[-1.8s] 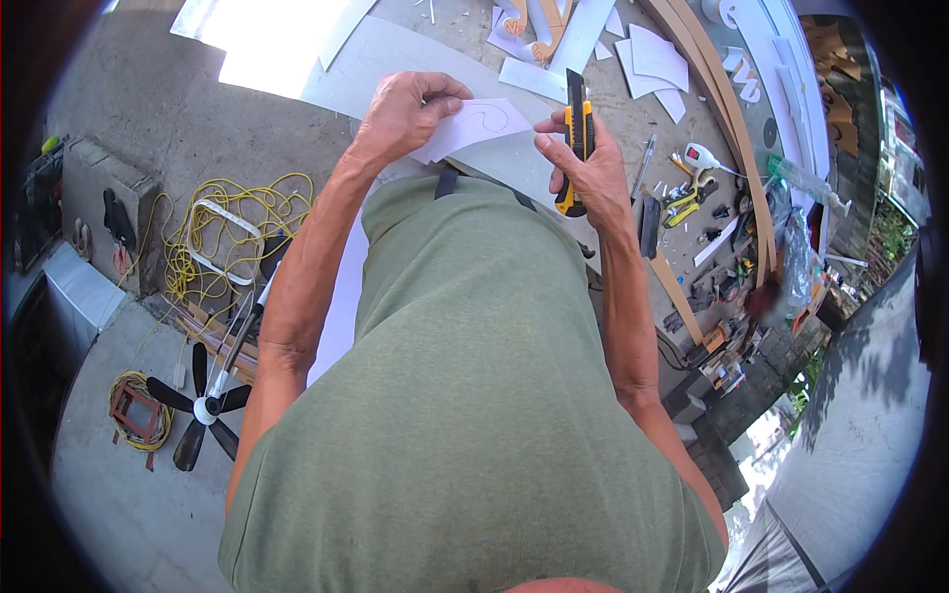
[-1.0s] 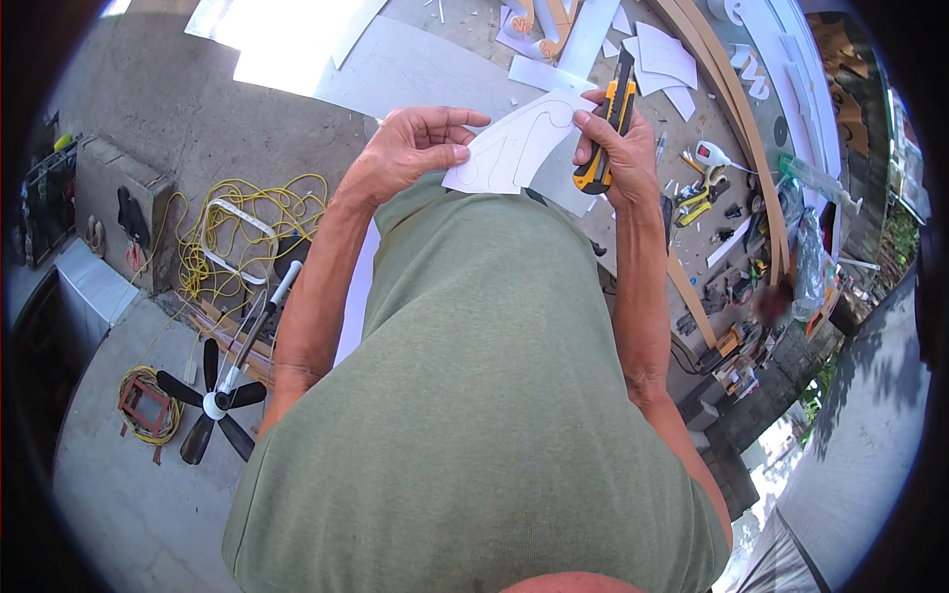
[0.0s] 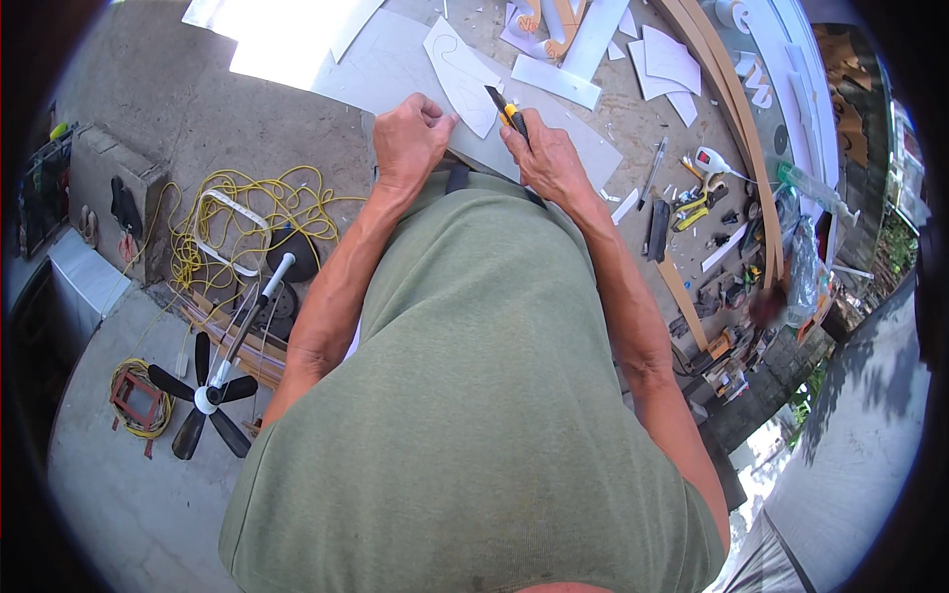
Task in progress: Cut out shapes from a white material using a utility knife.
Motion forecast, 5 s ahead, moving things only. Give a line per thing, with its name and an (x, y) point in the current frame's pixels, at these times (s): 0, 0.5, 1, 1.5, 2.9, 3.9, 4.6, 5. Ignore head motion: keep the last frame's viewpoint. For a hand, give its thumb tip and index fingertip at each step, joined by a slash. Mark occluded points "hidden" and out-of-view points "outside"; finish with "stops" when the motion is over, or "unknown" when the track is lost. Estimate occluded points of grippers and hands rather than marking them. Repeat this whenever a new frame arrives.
yellow and black utility knife: (517, 127) (496, 117) (495, 117) (494, 118) (497, 120) (500, 128) (502, 137) (502, 146)
left hand: (455, 127)/(435, 108) (473, 123)/(445, 56) unknown
right hand: (502, 132)/(519, 131) (482, 124)/(503, 123) (480, 121)/(504, 121) (480, 122)/(502, 121) (479, 117)/(505, 120) (484, 127)/(510, 129) (489, 133)/(514, 138) (486, 138)/(511, 147)

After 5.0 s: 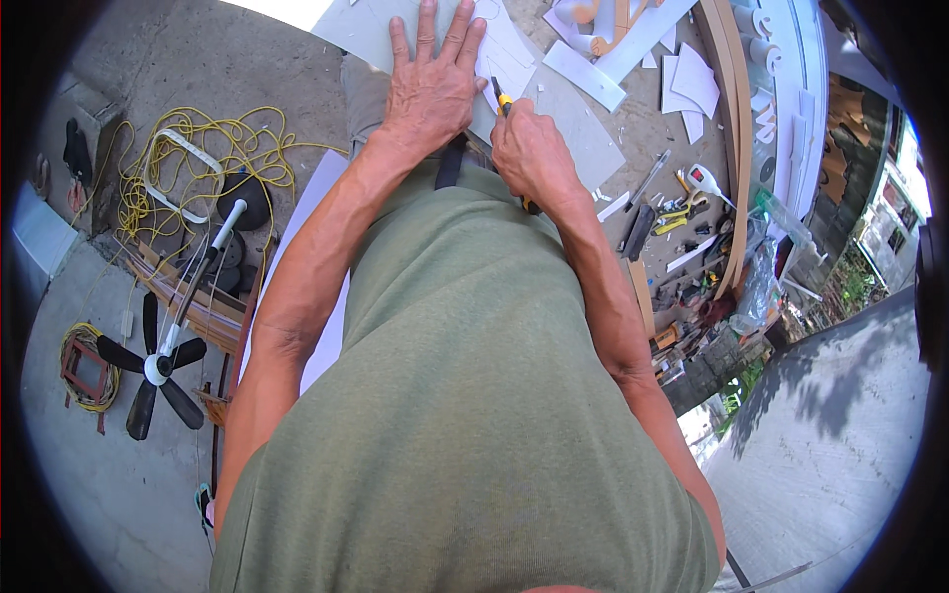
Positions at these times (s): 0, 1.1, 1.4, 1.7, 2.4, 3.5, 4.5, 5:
yellow and black utility knife: (512, 127) (547, 126) (539, 131) (542, 142) (546, 119) (533, 118) stops
white sheet piece with traced outline: (501, 52) (508, 54) (511, 53) (520, 60) (510, 56) stops
left hand: (485, 77)/(483, 22) (478, 63)/(494, 13) (482, 69)/(502, 11) (487, 76)/(518, 20) (481, 126)/(476, 64) (487, 114)/(492, 71) (489, 117)/(496, 59) (486, 116)/(494, 60)
right hand: (498, 117)/(519, 129) (514, 115)/(543, 132) (517, 125)/(533, 127) (524, 127)/(539, 139) (530, 115)/(539, 118) (519, 120)/(536, 115) (523, 118)/(543, 118) (530, 117)/(544, 116)

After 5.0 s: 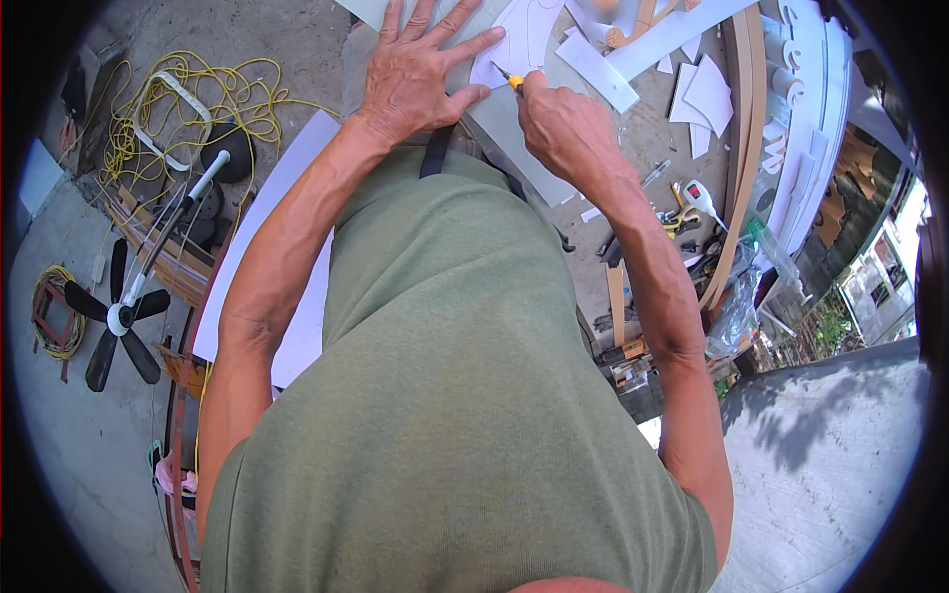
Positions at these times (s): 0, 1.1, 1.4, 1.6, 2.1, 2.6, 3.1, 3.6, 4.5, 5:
yellow and black utility knife: (532, 98) (524, 116) (550, 99) (547, 105) (535, 116) (525, 125) (520, 131) (536, 124) (533, 122) (529, 129)
white sheet piece with traced outline: (519, 34) (523, 33) (507, 31) (491, 38) (493, 40) (490, 39) (490, 37) (482, 44) (465, 42) (462, 43)
left hand: (480, 92)/(500, 35) (489, 86)/(516, 36) (462, 99)/(486, 58) (477, 87)/(518, 39) (479, 84)/(533, 35) (477, 81)/(535, 34) (479, 81)/(534, 34) (473, 78)/(517, 26) (485, 81)/(517, 48) (485, 82)/(517, 48)
right hand: (527, 101)/(543, 102) (513, 115)/(532, 121) (553, 111)/(559, 110) (547, 109)/(556, 107) (536, 126)/(543, 125) (521, 131)/(533, 133) (507, 127)/(525, 135) (531, 129)/(542, 131) (520, 119)/(538, 127) (514, 117)/(531, 134)

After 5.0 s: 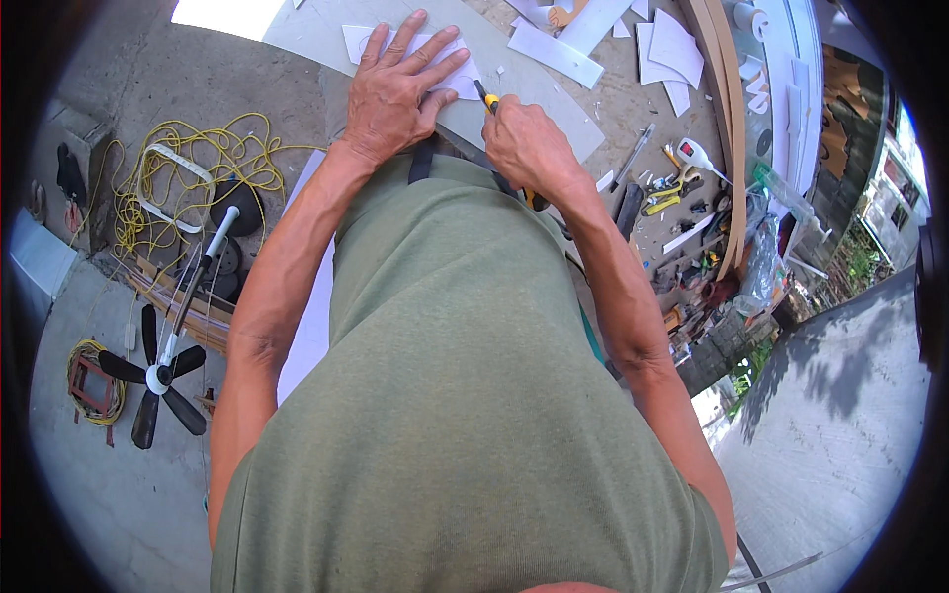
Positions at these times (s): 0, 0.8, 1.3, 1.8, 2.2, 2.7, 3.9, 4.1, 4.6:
yellow and black utility knife: (504, 126) (533, 99) (521, 117) (511, 127) (501, 132) (496, 134) (520, 132) (511, 131) (503, 136)
white sheet piece with traced outline: (418, 61) (439, 84) (437, 86) (436, 86) (438, 87) (438, 86) (456, 98) stops
left hand: (451, 92)/(471, 52) (456, 104)/(466, 66) (457, 105)/(471, 68) (456, 104)/(469, 68) (456, 103)/(470, 69) (457, 105)/(468, 71) (461, 117)/(484, 79) stops
right hand: (487, 118)/(509, 131) (518, 102)/(539, 103) (503, 110)/(526, 118) (496, 114)/(515, 127) (487, 119)/(505, 133) (484, 121)/(499, 133) (505, 125)/(517, 133) (498, 128)/(510, 133) (495, 134)/(500, 141)

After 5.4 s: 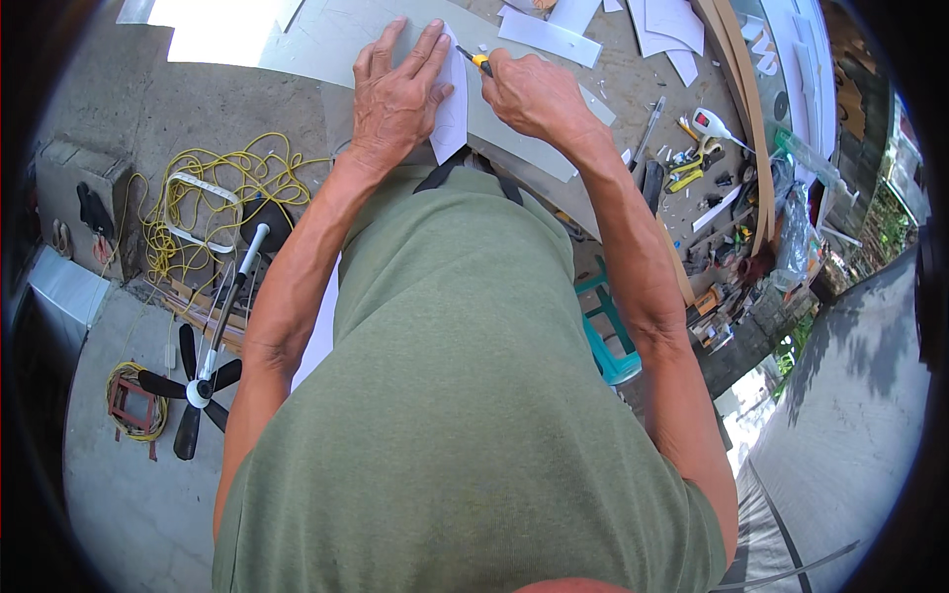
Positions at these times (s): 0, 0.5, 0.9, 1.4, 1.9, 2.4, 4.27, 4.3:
yellow and black utility knife: (498, 74) (492, 105) (501, 103) (548, 124) (578, 142) (589, 140) (569, 119) (569, 119)
white sheet piece with traced outline: (448, 93) (448, 95) (446, 93) (496, 108) (535, 115) (551, 116) (496, 81) (495, 81)
left hand: (445, 90)/(449, 38) (449, 105)/(447, 38) (442, 93)/(439, 31) (482, 144)/(503, 139) (491, 194)/(535, 206) (486, 179)/(504, 210) (495, 78)/(478, 51) (495, 78)/(479, 53)
right hand: (493, 79)/(508, 82) (479, 96)/(498, 101) (484, 97)/(501, 105) (528, 133)/(540, 102) (542, 129)/(580, 104) (553, 128)/(593, 104) (519, 108)/(529, 77) (520, 107)/(530, 76)

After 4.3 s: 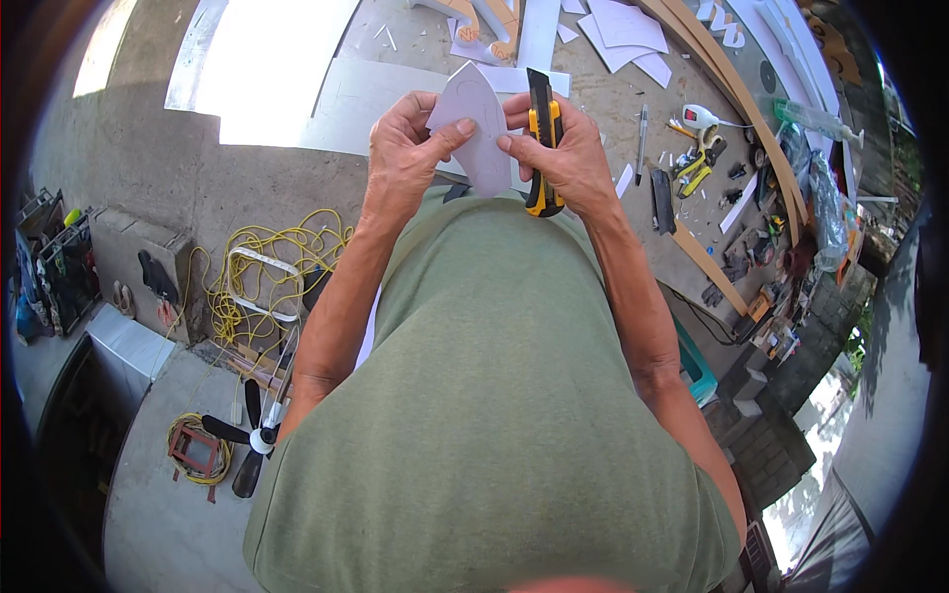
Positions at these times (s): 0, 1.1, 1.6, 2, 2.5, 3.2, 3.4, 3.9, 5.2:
yellow and black utility knife: (543, 144) (558, 132) (547, 146) (505, 130) (464, 94) (463, 93) (463, 93) (464, 93) (458, 98)
white sheet piece with traced outline: (474, 127) (503, 124) (454, 121) (424, 123) (429, 116) stops
left hand: (472, 125)/(459, 109) (494, 123)/(493, 111) (444, 108)/(432, 100) (425, 120)/(401, 77) (437, 161)/(424, 106) (432, 161)/(425, 104) (433, 161)/(425, 104) (430, 161)/(426, 105) (432, 181)/(424, 110)
right hand: (498, 144)/(504, 117) (513, 122)/(523, 97) (515, 123)/(538, 124) (489, 129)/(500, 126) (460, 105)/(478, 95) unknown

